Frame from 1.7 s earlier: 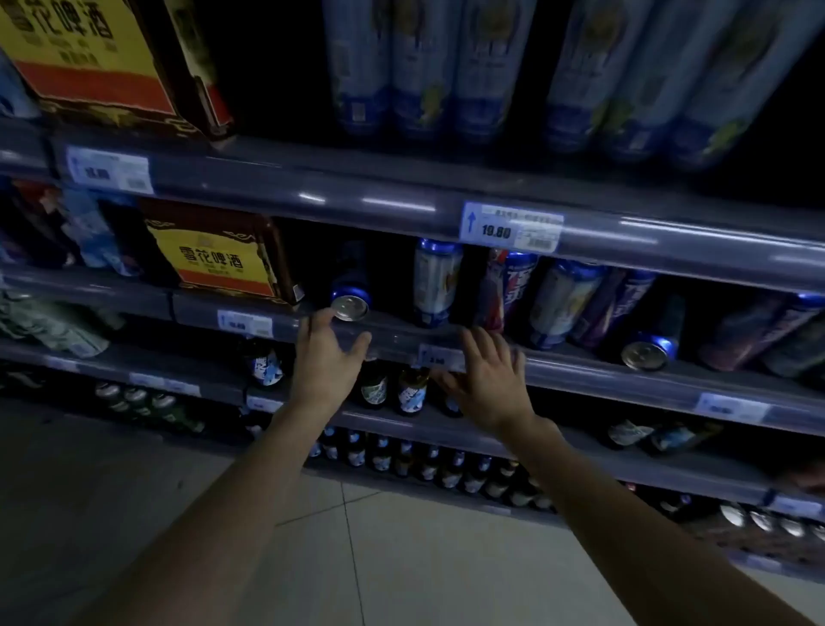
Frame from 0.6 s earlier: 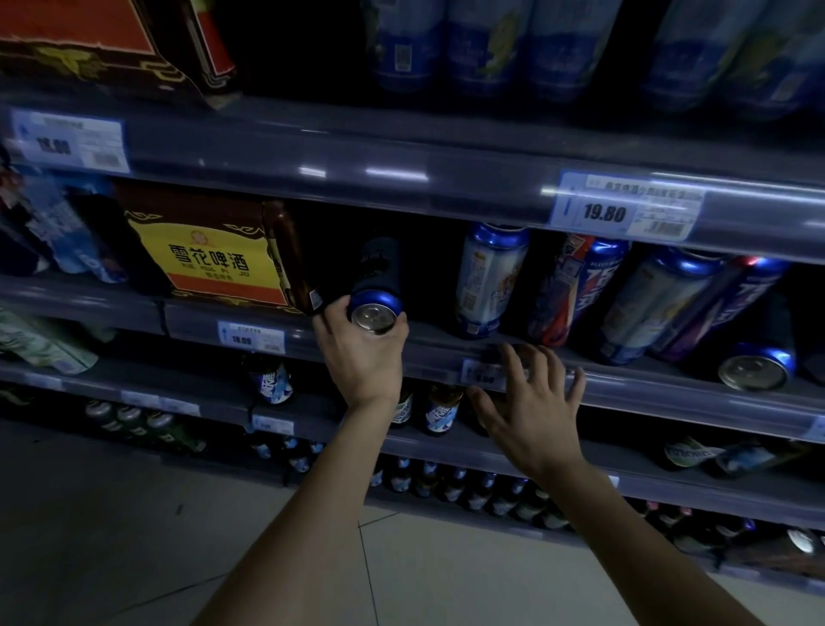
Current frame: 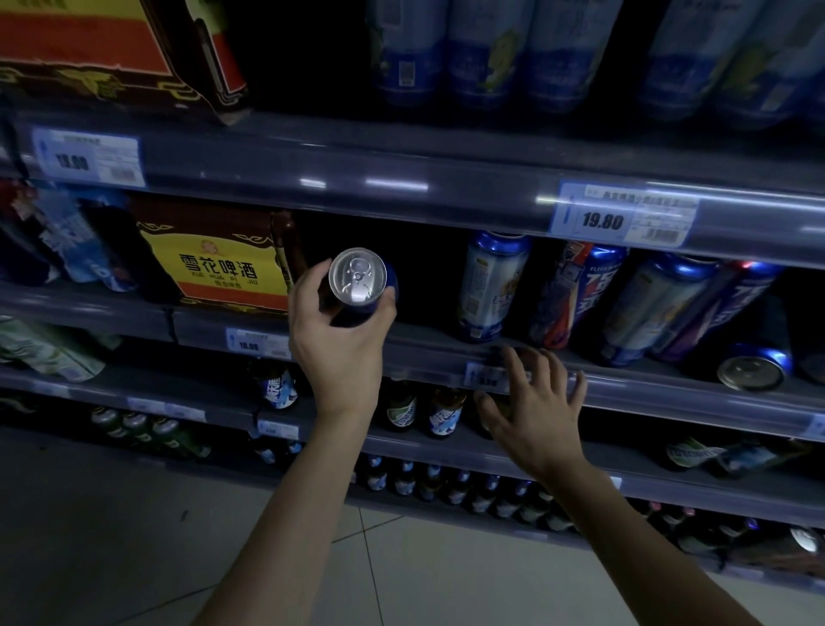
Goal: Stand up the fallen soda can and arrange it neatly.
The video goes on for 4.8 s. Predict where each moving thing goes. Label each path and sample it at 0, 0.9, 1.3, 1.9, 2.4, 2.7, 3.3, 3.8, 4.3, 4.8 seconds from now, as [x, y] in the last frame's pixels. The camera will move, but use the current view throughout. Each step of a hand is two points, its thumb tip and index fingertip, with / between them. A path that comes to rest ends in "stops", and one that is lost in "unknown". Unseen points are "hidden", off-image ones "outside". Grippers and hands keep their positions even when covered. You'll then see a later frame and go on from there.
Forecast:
light blue can with lemon print: [362, 280] [372, 264] [375, 265] [402, 276] [399, 284] stops
light blue can with lemon print: [758, 346] [758, 346] [758, 346] [758, 346] [758, 346] [758, 346] [758, 346] [758, 346] [769, 347] [808, 353]
left hand: [390, 289]/[337, 262] [397, 263]/[339, 232] [396, 305]/[351, 281] [421, 326]/[366, 288] [414, 355]/[364, 313] [467, 363]/[419, 318] [712, 407]/[665, 365] [801, 393]/[725, 352] [782, 383]/[735, 360] [810, 386]/[775, 350]
right hand: [483, 391]/[506, 342] [482, 397]/[505, 344] [484, 398]/[505, 343] [482, 397]/[506, 347] [495, 394]/[526, 343] [547, 409]/[582, 356] [750, 454]/[782, 403] outside outside outside

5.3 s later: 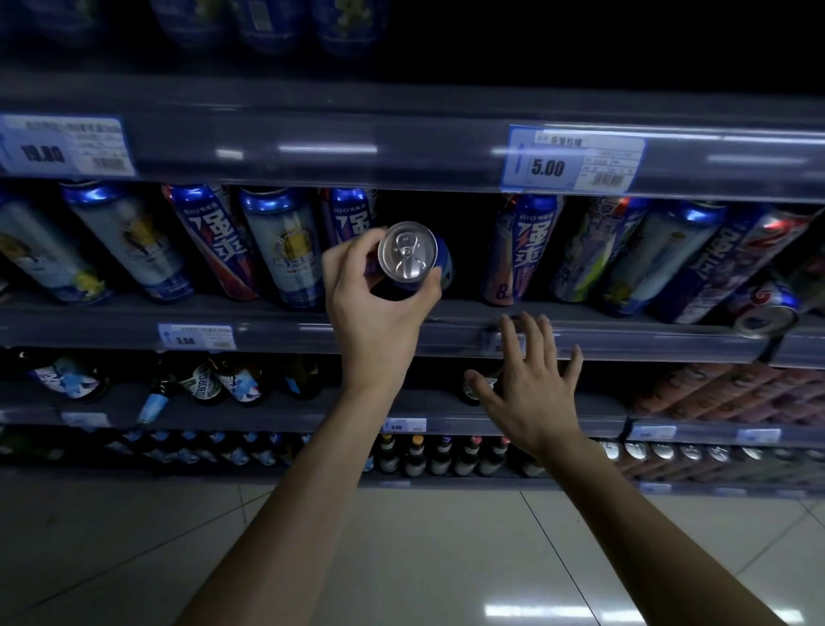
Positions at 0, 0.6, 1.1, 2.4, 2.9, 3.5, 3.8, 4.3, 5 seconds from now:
light blue can with lemon print: [414, 258] [422, 244] [418, 251] [436, 255] stops
blue and green can: [762, 305] [762, 305] [762, 305] [762, 305] [762, 305] [762, 305] [762, 305] [767, 297] [818, 303]
left hand: [436, 272]/[391, 236] [442, 233]/[399, 196] [433, 304]/[387, 274] [443, 329]/[406, 293] [490, 353]/[457, 314] [714, 363]/[669, 329] [781, 345]/[730, 311] [797, 327]/[733, 300] outside/[791, 293]
right hand: [470, 365]/[507, 315] [472, 369]/[506, 315] [474, 370]/[508, 316] [469, 364]/[508, 313] [524, 371]/[569, 323] [744, 389]/[756, 351] [766, 373]/[786, 331] [775, 368]/[785, 319] [781, 370]/[790, 319]

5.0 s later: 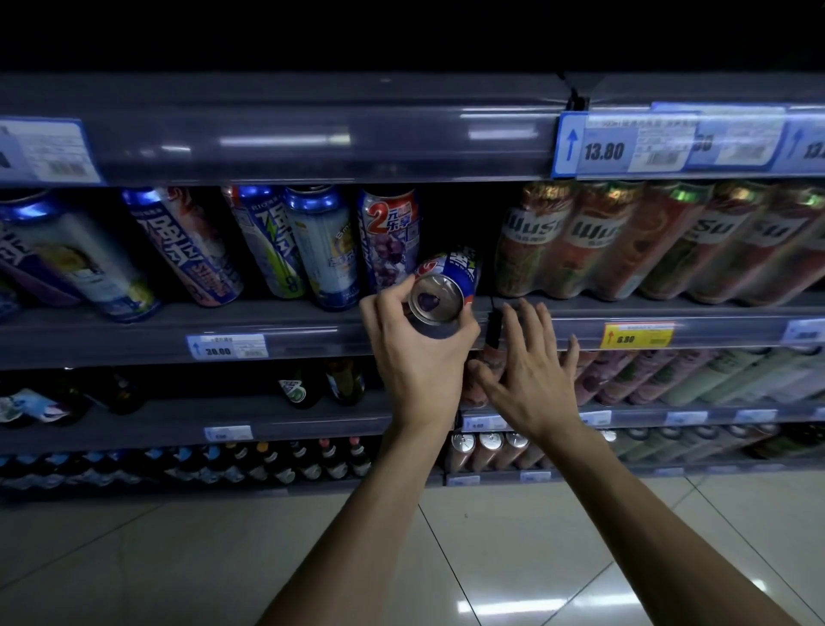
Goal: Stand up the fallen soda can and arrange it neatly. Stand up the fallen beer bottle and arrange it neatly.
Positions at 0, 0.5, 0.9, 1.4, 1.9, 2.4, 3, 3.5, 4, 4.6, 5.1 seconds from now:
blue and green can: [445, 287] [447, 261] [469, 229] [481, 232] [474, 238] [471, 243] [469, 245] [470, 248] hidden hidden hidden
left hand: [471, 308]/[420, 278] [478, 269]/[434, 234] [511, 225]/[444, 208] [504, 240]/[438, 198] [488, 279]/[439, 246] [473, 295]/[432, 270] [469, 296]/[430, 271] [368, 369]/[331, 342] [13, 485]/outside outside outside
right hand: [476, 357]/[508, 303] [478, 358]/[510, 304] [478, 359]/[510, 303] [482, 360]/[510, 303] [480, 362]/[512, 303] [483, 362]/[512, 304] [484, 363]/[512, 302] [423, 372]/[457, 323] [88, 477]/[161, 411] outside outside

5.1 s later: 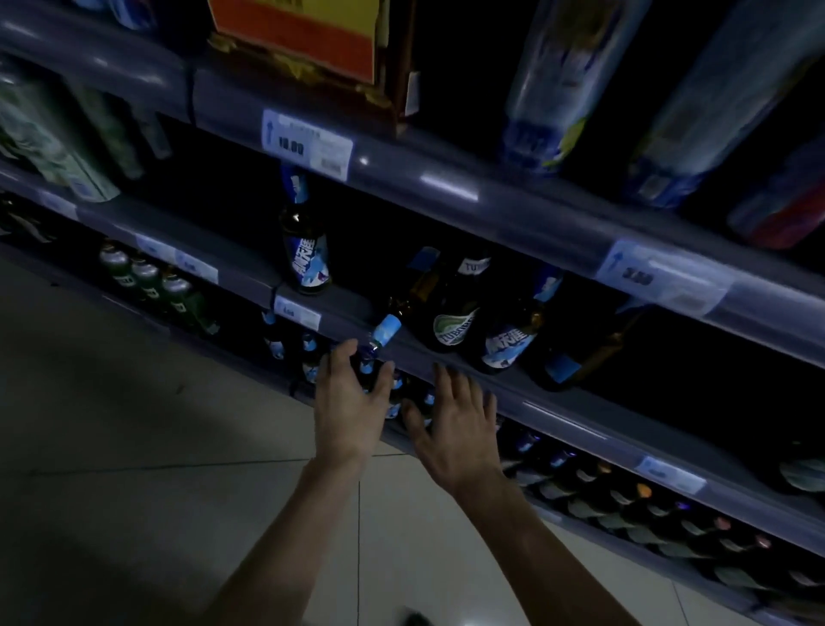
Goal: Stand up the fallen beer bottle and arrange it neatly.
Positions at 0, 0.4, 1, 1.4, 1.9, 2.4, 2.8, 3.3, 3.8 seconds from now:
blue-label beer bottle: [405, 301] [405, 301] [396, 312] [396, 311] [383, 306] [372, 303] [368, 290] [390, 270] [389, 265]
left hand: [388, 360]/[358, 339] [390, 355]/[361, 322] [389, 345]/[376, 334] [387, 343]/[375, 333] [369, 321]/[354, 308] [361, 300]/[345, 291] [367, 250]/[357, 240] [395, 235]/[384, 218] [401, 303]/[368, 261]
right hand: [409, 397]/[437, 359] [391, 374]/[426, 348] [397, 366]/[427, 352] [397, 367]/[429, 352] [396, 373]/[429, 353] [397, 378]/[428, 355] stops

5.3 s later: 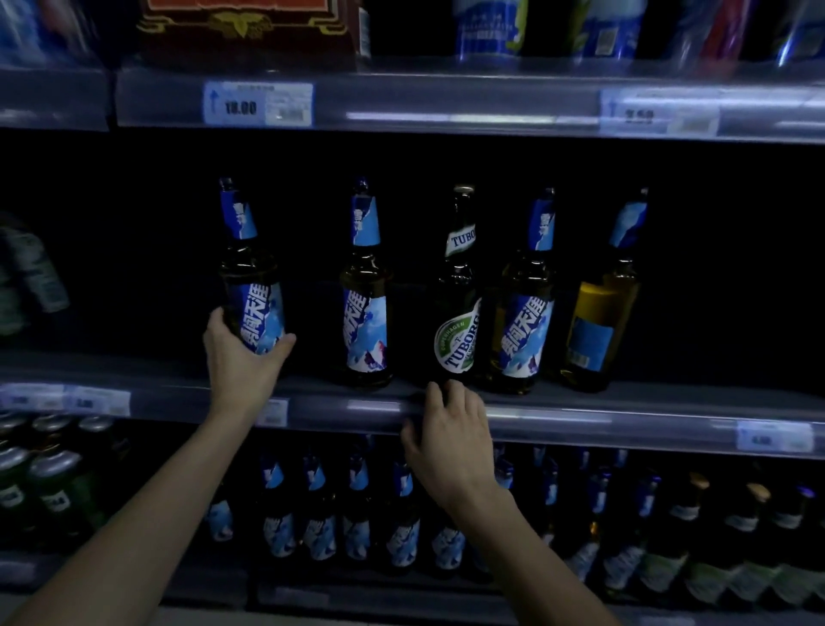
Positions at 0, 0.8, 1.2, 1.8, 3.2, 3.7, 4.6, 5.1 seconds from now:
blue-label beer bottle: [251, 287] [263, 291] [294, 293] [320, 295] stops
Tuborg beer bottle: [458, 301] [458, 301] [458, 301] [458, 301] [457, 299] [453, 294] [463, 299] [483, 322]
blue-label beer bottle: [527, 303] [527, 303] [527, 303] [527, 303] [534, 298] [536, 295] [580, 297] [580, 297]
left hand: [294, 334]/[223, 305] [291, 339]/[258, 327] [317, 341]/[288, 328] [339, 343]/[312, 325] [484, 347]/[423, 311] [478, 335]/[422, 319] [487, 351]/[440, 320] [506, 381]/[464, 341]
right hand: [410, 418]/[430, 389] [345, 344]/[378, 337] [351, 346]/[384, 339] [356, 344]/[394, 340] [492, 340]/[535, 331] [491, 346]/[523, 339] [483, 313]/[500, 280] [481, 346]/[478, 310]

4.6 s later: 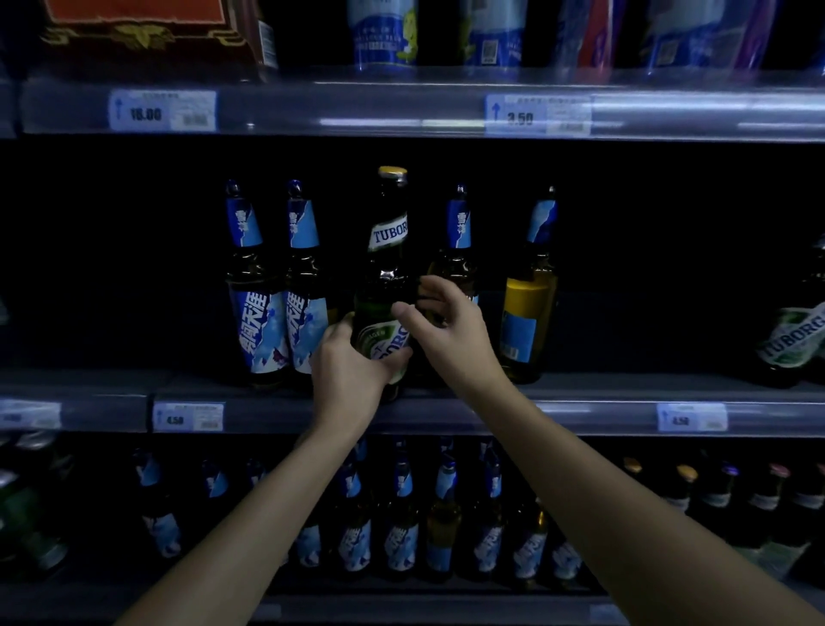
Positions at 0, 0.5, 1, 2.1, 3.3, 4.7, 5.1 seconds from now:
Tuborg beer bottle: [385, 294] [400, 315] [499, 324] [625, 301] stops
blue-label beer bottle: [456, 268] [456, 268] [456, 268] [473, 295] [438, 303] [373, 295] [357, 294]
left hand: [409, 344]/[366, 316] [422, 371]/[385, 334] [420, 338]/[395, 322] [458, 337]/[423, 311] [416, 346]/[368, 320] [262, 357]/[232, 341] [263, 356]/[232, 342]
right hand: [397, 305]/[421, 275] [393, 337]/[396, 304] [495, 327]/[495, 306] [614, 298]/[641, 276] [445, 378]/[462, 340] [368, 362]/[400, 328] [349, 363]/[383, 328]

